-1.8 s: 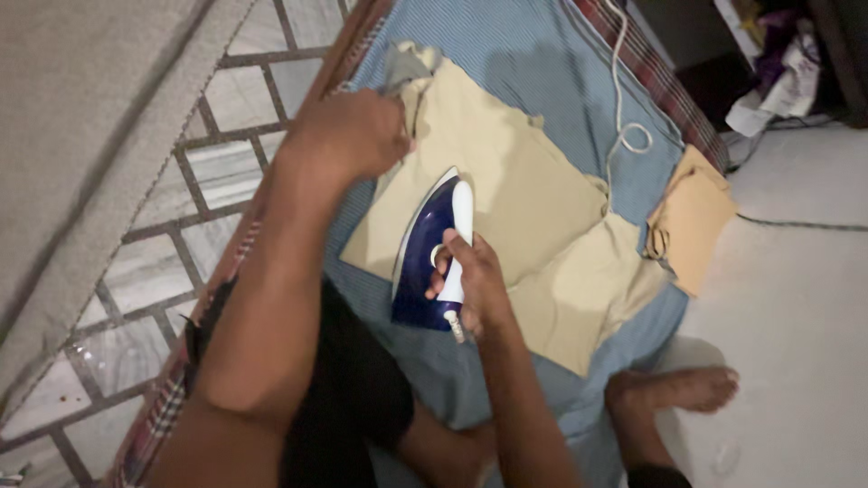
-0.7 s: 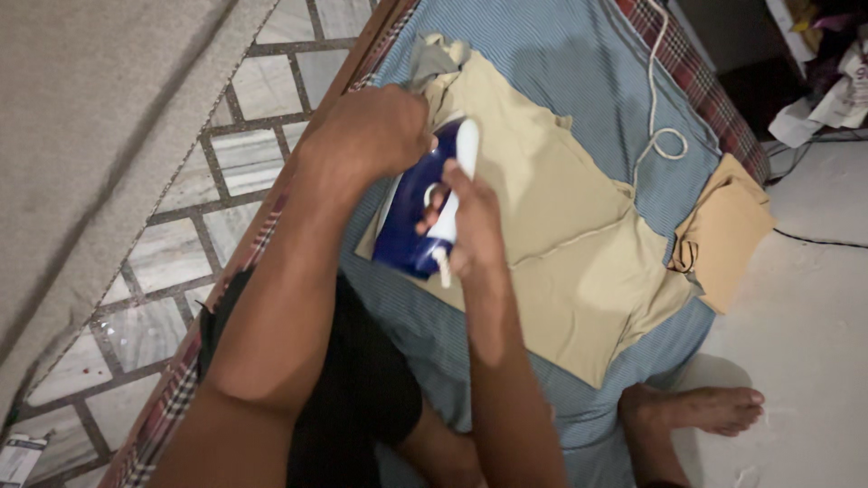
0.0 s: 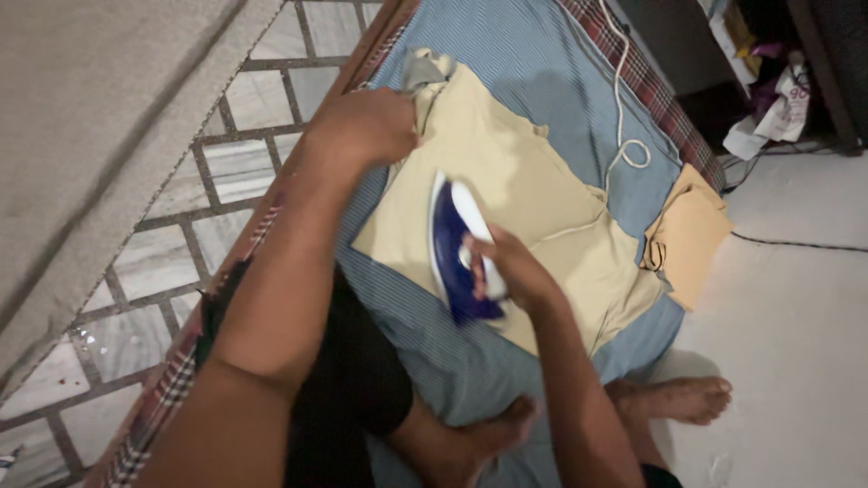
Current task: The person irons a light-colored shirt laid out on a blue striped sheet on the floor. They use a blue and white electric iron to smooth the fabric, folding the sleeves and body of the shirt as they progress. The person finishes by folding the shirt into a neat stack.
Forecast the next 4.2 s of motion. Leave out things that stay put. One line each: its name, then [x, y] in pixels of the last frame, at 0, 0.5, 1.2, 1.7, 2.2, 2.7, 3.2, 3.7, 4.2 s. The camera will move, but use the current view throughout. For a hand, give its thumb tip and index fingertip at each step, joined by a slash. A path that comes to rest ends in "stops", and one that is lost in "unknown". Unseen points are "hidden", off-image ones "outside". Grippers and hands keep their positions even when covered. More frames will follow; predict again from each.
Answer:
blue and white electric iron: [464, 252] [423, 264] [450, 249] [446, 165] [435, 135] [468, 210] [506, 124] [500, 213] [487, 155]
cream shirt with grey cuffs: [513, 214] [493, 209] [506, 200] [517, 202] [514, 210] [502, 194] [503, 207] [514, 204] [512, 197]
left hand: [410, 140]/[399, 131] [416, 143]/[397, 133] [396, 152]/[393, 150] [409, 164]/[410, 163] [390, 152]/[393, 147] [405, 165]/[408, 164] [403, 168]/[405, 165] [427, 155]/[430, 155] [432, 174]/[436, 170]
right hand: [470, 238]/[471, 247] [418, 285]/[425, 276] [450, 246]/[453, 247] [468, 123]/[463, 146] [451, 89]/[450, 111] [466, 190]/[484, 200] [520, 113]/[537, 102] [494, 209]/[520, 205] [482, 133]/[518, 145]

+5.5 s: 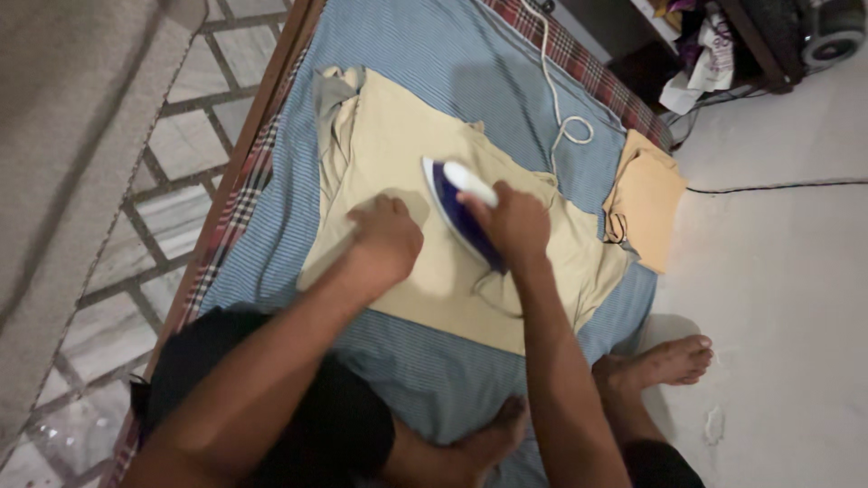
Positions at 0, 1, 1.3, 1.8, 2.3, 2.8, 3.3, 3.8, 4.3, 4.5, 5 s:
blue and white electric iron: [465, 213] [475, 291] [498, 245] [515, 172] [477, 295] [525, 251] [562, 196] [619, 224] [530, 305] [570, 291] [583, 264]
left hand: [400, 250]/[398, 232] [395, 254]/[397, 233] [396, 258]/[400, 228] [396, 260]/[398, 234] [396, 247]/[397, 231] [403, 264]/[419, 227] [398, 269]/[420, 228] [401, 266]/[419, 229] stops
right hand: [459, 197]/[496, 204] [470, 279]/[500, 282] [492, 232]/[525, 234] [513, 151]/[540, 164] [472, 283]/[499, 285] [519, 236]/[551, 243] [559, 177]/[587, 189] [610, 242]/[640, 234] [528, 282]/[555, 296] [574, 264]/[595, 287] [588, 238]/[605, 260]

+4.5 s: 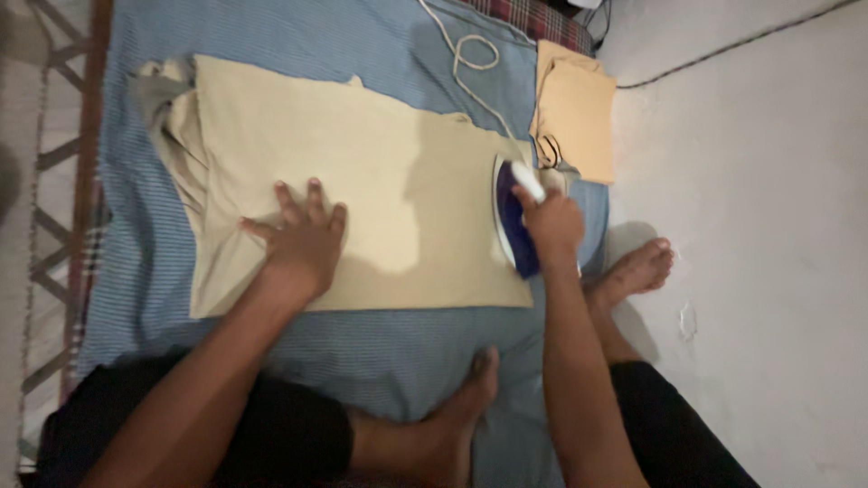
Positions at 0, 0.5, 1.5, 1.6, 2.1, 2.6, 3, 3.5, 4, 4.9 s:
blue and white electric iron: [518, 217] [530, 184] [519, 219] [527, 200] [535, 175] [517, 256] [502, 272] [490, 314] [550, 229] [627, 121]
left hand: [322, 250]/[337, 204] [324, 250]/[341, 204] [326, 254]/[337, 199] [330, 257]/[339, 198] [323, 238]/[342, 194] [327, 242]/[341, 192] [333, 219]/[326, 187] [330, 220]/[316, 186] [328, 215]/[314, 181] [324, 208]/[309, 175]
right hand: [514, 189]/[544, 205] [526, 155]/[552, 173] [520, 188]/[547, 206] [529, 168]/[555, 188] [538, 148]/[561, 168] [504, 231]/[524, 249] [501, 279]/[509, 267] [512, 323]/[506, 316] unknown

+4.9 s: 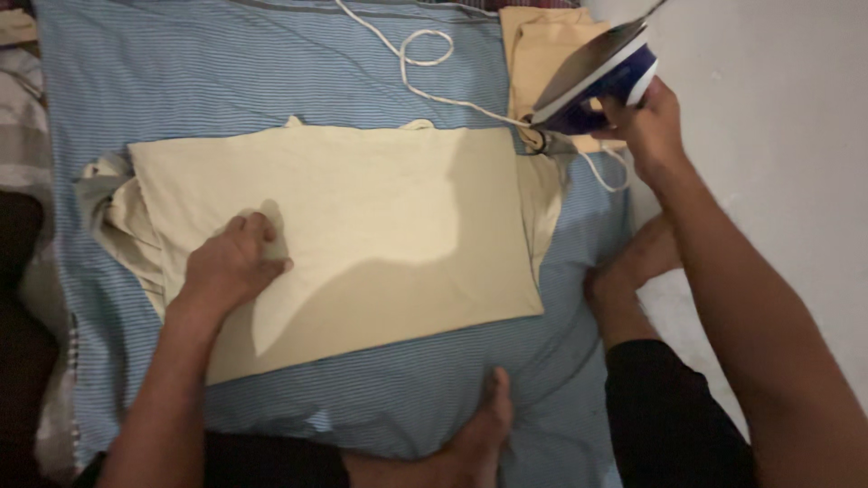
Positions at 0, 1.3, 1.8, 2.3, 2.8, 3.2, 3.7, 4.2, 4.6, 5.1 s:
blue and white electric iron: [597, 84] [503, 80] stops
left hand: [288, 266]/[266, 236] [281, 272]/[259, 245] [276, 256]/[260, 253] [270, 316]/[267, 290] [221, 374]/[216, 348] [198, 378]/[192, 358] [195, 387]/[191, 369] [188, 377]/[184, 349] [175, 379]/[164, 351] [183, 367]/[171, 364]
right hand: [607, 104]/[608, 82] [523, 156]/[541, 126] [534, 355]/[528, 330] [566, 412]/[558, 370] [562, 396]/[559, 365] [539, 367]/[536, 339] [523, 351]/[518, 324] [513, 342]/[511, 319] [519, 324]/[521, 319] [531, 326]/[529, 315]

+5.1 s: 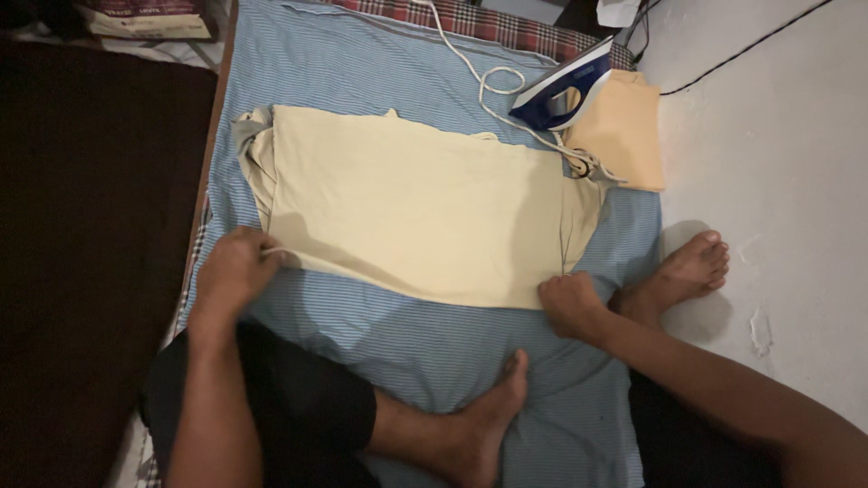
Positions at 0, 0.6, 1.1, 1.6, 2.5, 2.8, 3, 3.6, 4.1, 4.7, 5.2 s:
left hand: [288, 259]/[278, 258] [279, 221]/[275, 217] [279, 246]/[272, 253] [317, 253]/[297, 258] [454, 299]/[448, 295] [454, 296]/[448, 292] [454, 297]/[448, 294] [450, 297]/[446, 295] [453, 298]/[447, 297] [498, 263]/[497, 243] [514, 247]/[499, 226]
right hand: [560, 309]/[559, 299] [561, 297]/[564, 293] [567, 305]/[559, 298] [587, 281]/[585, 276] [598, 225]/[608, 227] [640, 242]/[631, 236] [639, 249]/[632, 241] [536, 233]/[536, 222] [608, 269]/[611, 260] [566, 270]/[565, 268] [564, 271]/[565, 271]

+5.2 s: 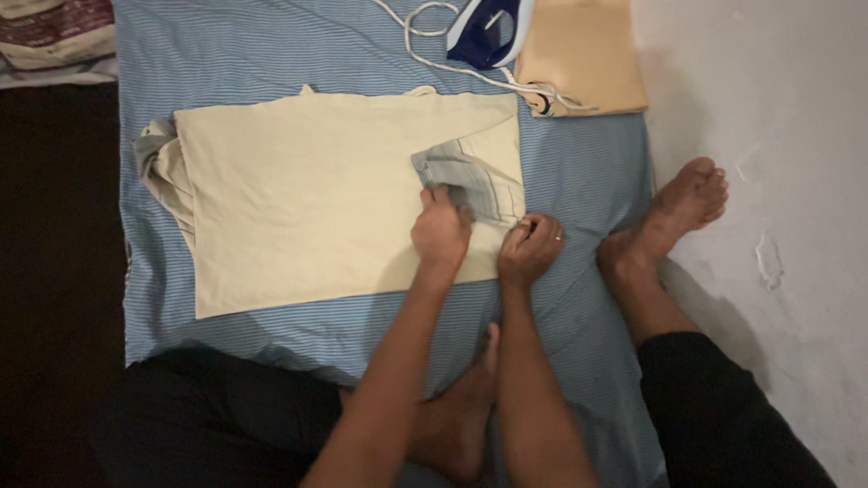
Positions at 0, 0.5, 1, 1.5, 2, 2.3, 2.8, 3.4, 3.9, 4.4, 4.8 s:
left hand: [465, 207]/[444, 188] [460, 214]/[458, 212] [459, 216]/[442, 195] [456, 221]/[459, 209] [449, 224]/[443, 219] [456, 220]/[445, 218] [458, 231]/[448, 228] [455, 237]/[446, 229] [419, 188]/[419, 163] [425, 190]/[427, 157] [405, 164]/[407, 150]

